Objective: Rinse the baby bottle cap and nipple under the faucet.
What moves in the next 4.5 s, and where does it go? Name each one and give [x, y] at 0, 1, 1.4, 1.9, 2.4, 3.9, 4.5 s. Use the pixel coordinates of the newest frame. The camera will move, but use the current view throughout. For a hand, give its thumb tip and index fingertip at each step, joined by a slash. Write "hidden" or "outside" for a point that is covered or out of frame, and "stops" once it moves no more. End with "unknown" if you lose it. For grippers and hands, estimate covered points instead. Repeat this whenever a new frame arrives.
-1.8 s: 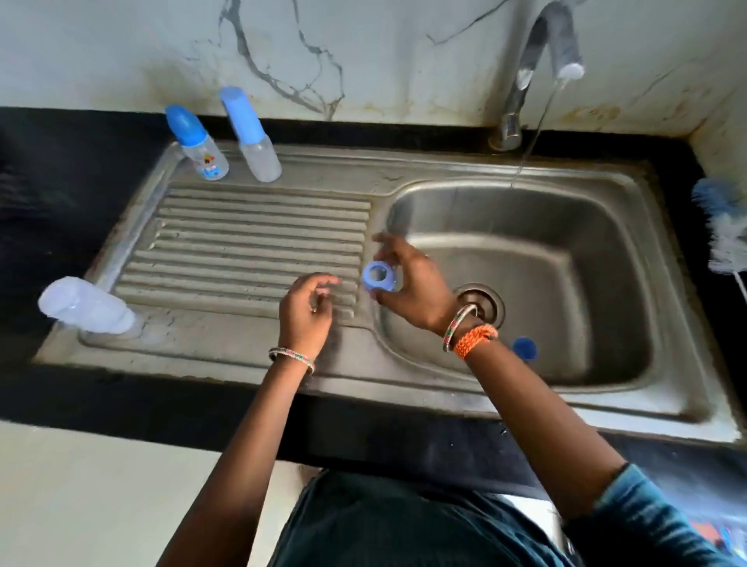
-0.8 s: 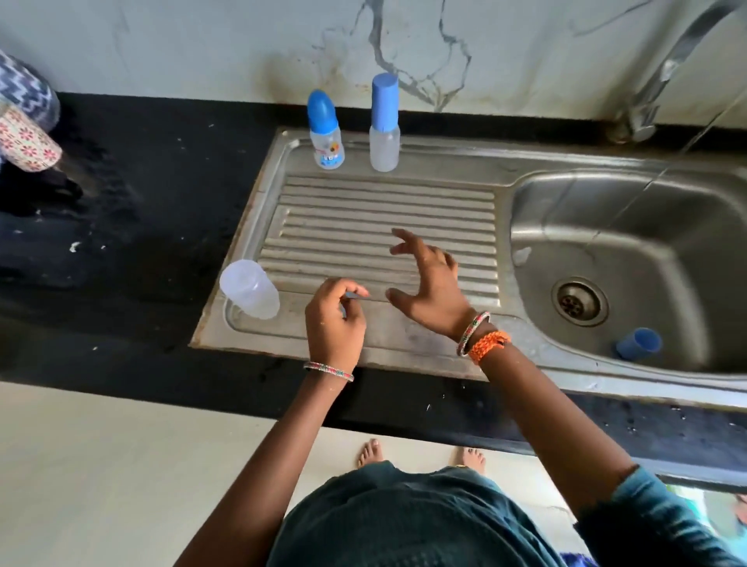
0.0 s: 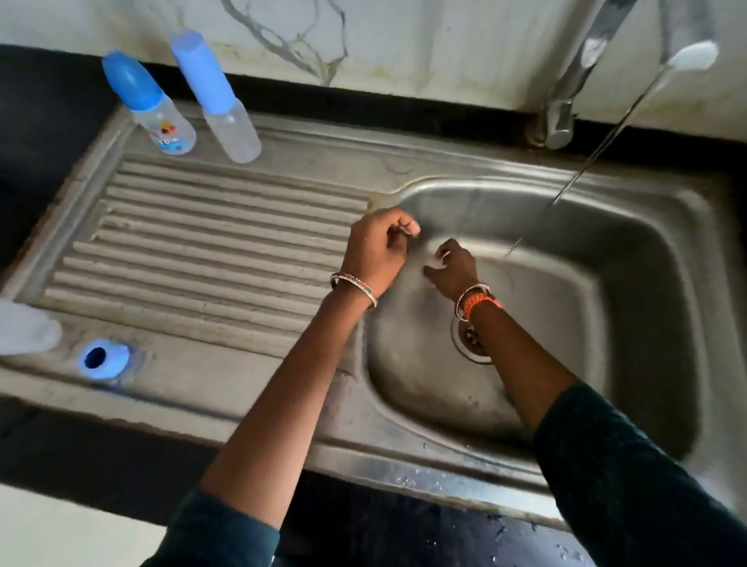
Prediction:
clear silicone nipple: hidden [578, 202] [579, 188] [586, 180] [584, 198] hidden hidden
left hand: [392, 232]/[413, 227] [543, 201]/[545, 195] [541, 196]/[547, 175] [582, 193]/[558, 172] [560, 210]/[552, 211] [574, 194]/[595, 196] [531, 184]/[541, 215]
right hand: [426, 271]/[435, 260] [553, 183]/[551, 206] [554, 163]/[549, 181] [577, 160]/[555, 180] [583, 155]/[548, 203] [568, 205]/[561, 187] [529, 231]/[524, 204]

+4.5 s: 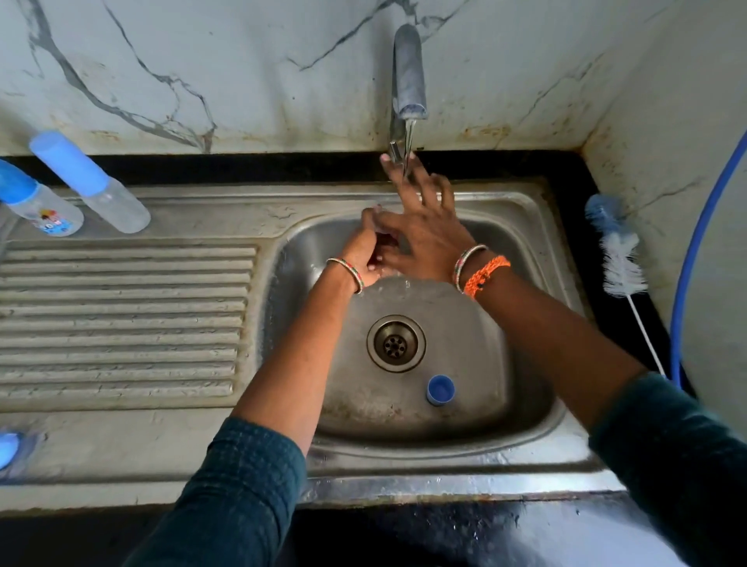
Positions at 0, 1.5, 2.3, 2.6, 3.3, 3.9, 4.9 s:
clear silicone nipple: hidden hidden hidden hidden [400, 231] [401, 227] [388, 249]
left hand: [383, 210]/[393, 233] [400, 224]/[411, 225] [390, 215]/[405, 215] [394, 211]/[410, 219] [380, 235]/[386, 229] [369, 244]/[379, 235] [360, 261]/[377, 251]
right hand: [381, 249]/[377, 227] [383, 205]/[376, 207] [382, 215]/[376, 216] [390, 200]/[383, 210] [388, 224]/[398, 216] [404, 218]/[381, 226] [380, 253]/[386, 247]

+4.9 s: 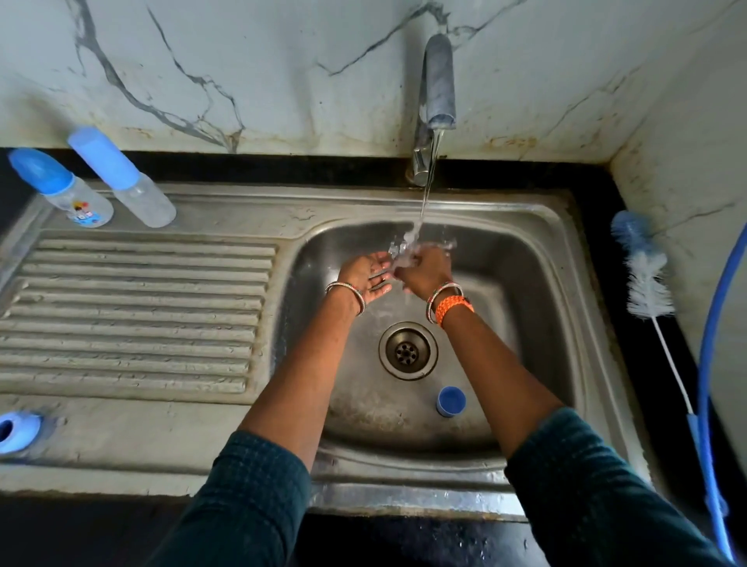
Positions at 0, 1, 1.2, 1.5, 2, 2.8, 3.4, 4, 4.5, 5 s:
clear silicone nipple: [406, 256] [409, 250] [409, 251] [424, 224] [370, 303] [93, 430] stops
light blue bottle cap: [451, 401] [451, 401] [451, 401] [451, 401] [451, 401] [451, 401] [436, 353] [422, 303] [419, 220] [413, 221]
left hand: [377, 267]/[395, 257] [376, 276]/[388, 266] [378, 277]/[391, 266] [401, 252]/[408, 237] [359, 312]/[353, 303] [30, 380]/[34, 372] [267, 344]/[276, 349] [402, 296]/[403, 288] [384, 201]/[405, 232] [410, 211]/[399, 200]
right hand: [398, 259]/[404, 254] [398, 257]/[408, 243] [402, 256]/[414, 245] [431, 217]/[417, 221] [369, 307]/[364, 295] [64, 442]/[74, 422] [356, 366]/[344, 358] [419, 292]/[433, 293] [404, 202]/[415, 214] [408, 197]/[408, 229]

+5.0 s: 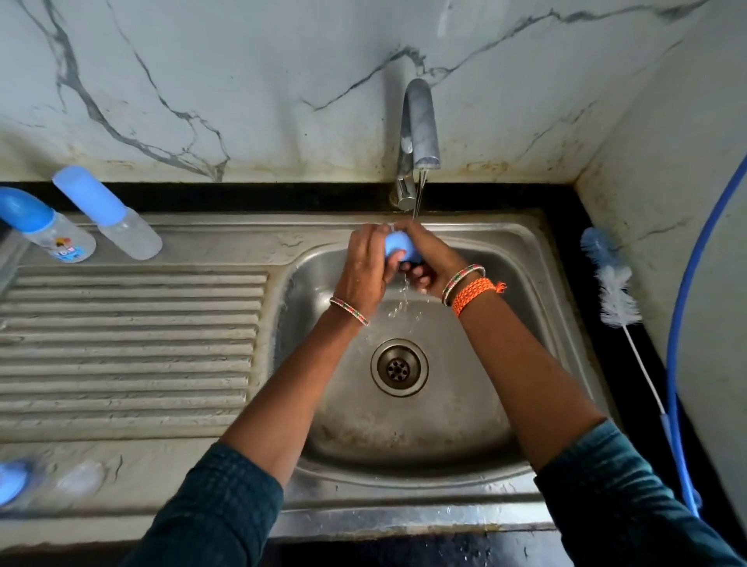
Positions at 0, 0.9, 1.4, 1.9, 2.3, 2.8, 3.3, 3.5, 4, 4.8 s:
light blue bottle cap: [400, 246] [401, 235] [396, 249] [400, 265] [395, 247] [399, 279] [405, 256] [407, 250] [405, 245] [404, 265]
left hand: [400, 240]/[387, 228] [387, 235]/[401, 244] [388, 242]/[396, 258] [401, 255]/[415, 260] [392, 250]/[406, 252] [364, 268]/[376, 266] [393, 253]/[396, 251] [391, 249]/[396, 245] [383, 240]/[391, 247] [383, 259]/[390, 256]
right hand: [396, 224]/[397, 255] [382, 235]/[412, 218] [432, 265]/[409, 257] [391, 252]/[393, 267] [393, 272]/[393, 263] [391, 288]/[393, 283] [394, 242]/[389, 249] [393, 250]/[387, 246] [386, 263]/[387, 256] [405, 264]/[390, 248]

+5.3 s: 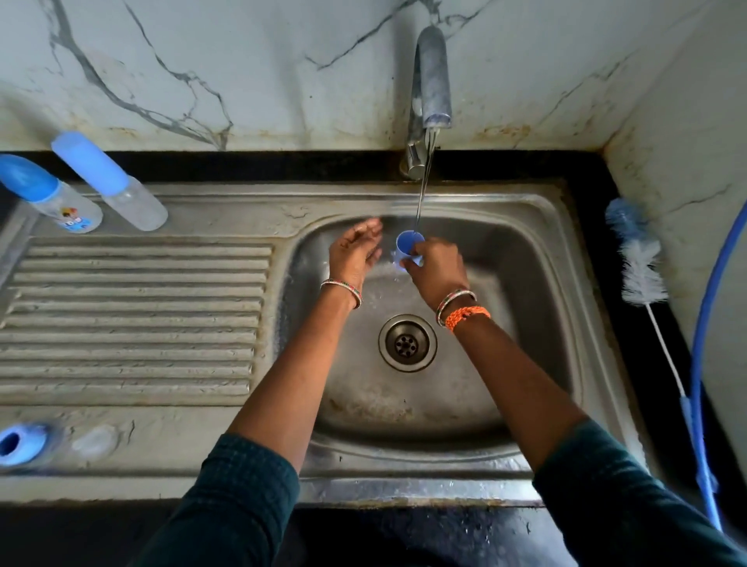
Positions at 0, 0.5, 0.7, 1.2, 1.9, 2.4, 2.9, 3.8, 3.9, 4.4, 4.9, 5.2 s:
light blue bottle cap: [409, 248] [400, 247] [397, 227] [397, 243] [404, 219] [398, 266] [418, 217] [207, 393] [174, 418] [168, 440] stops
left hand: [375, 241]/[375, 224] [371, 250]/[379, 244] [376, 236]/[391, 241] [390, 238]/[403, 247] [395, 223]/[421, 225] [379, 264]/[391, 264] [409, 239]/[409, 226] [180, 375]/[198, 379] [147, 401]/[160, 413] [148, 419]/[146, 417] [372, 297]/[372, 290] [414, 267]/[415, 262]
right hand: [406, 256]/[413, 250] [402, 255]/[405, 250] [397, 241]/[399, 235] [388, 265]/[390, 241] [388, 218]/[408, 207] [390, 253]/[395, 241] [420, 205]/[403, 208] [204, 388]/[214, 370] [163, 416]/[182, 397] [161, 428]/[172, 413] [414, 268]/[409, 269] [413, 193]/[428, 191]

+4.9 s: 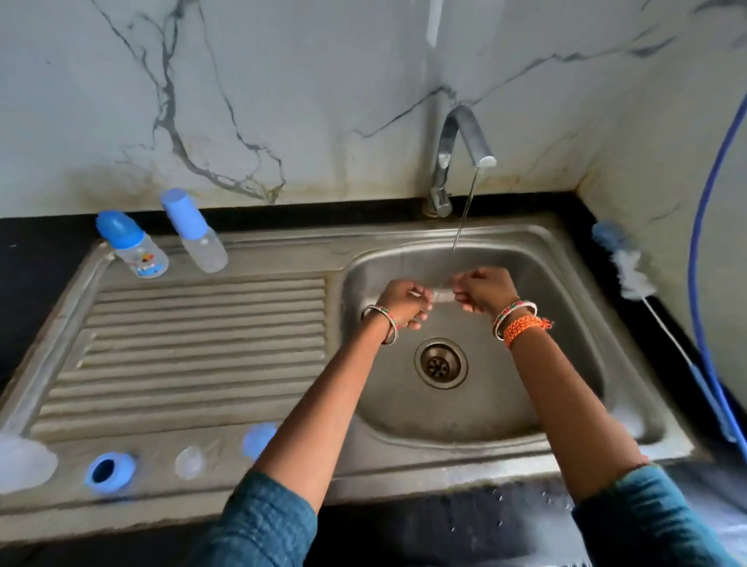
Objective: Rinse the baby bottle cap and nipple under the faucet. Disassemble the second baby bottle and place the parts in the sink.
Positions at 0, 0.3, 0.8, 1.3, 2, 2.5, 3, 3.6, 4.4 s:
frosted baby bottle with blue ring and nipple: [204, 249] [204, 249] [204, 249] [204, 249] [204, 249] [202, 245] [348, 275] [429, 328] [433, 342]
light blue bottle cap: [183, 213] [183, 213] [183, 213] [183, 213] [183, 213] [182, 207] [380, 262] [523, 304] [506, 380]
left hand: [428, 307]/[431, 299] [448, 287]/[452, 280] [447, 282]/[450, 276] [428, 338]/[422, 306] [237, 255]/[188, 236] [208, 234]/[183, 220] [372, 283]/[361, 246] [456, 297]/[460, 300] [451, 318]/[441, 310]
right hand: [458, 281]/[454, 282] [444, 225]/[454, 224] [441, 194]/[446, 204] [452, 337]/[462, 305] [300, 266]/[294, 262] [164, 214]/[190, 202] [372, 236]/[377, 263] [509, 286]/[493, 290] [479, 348]/[481, 330]

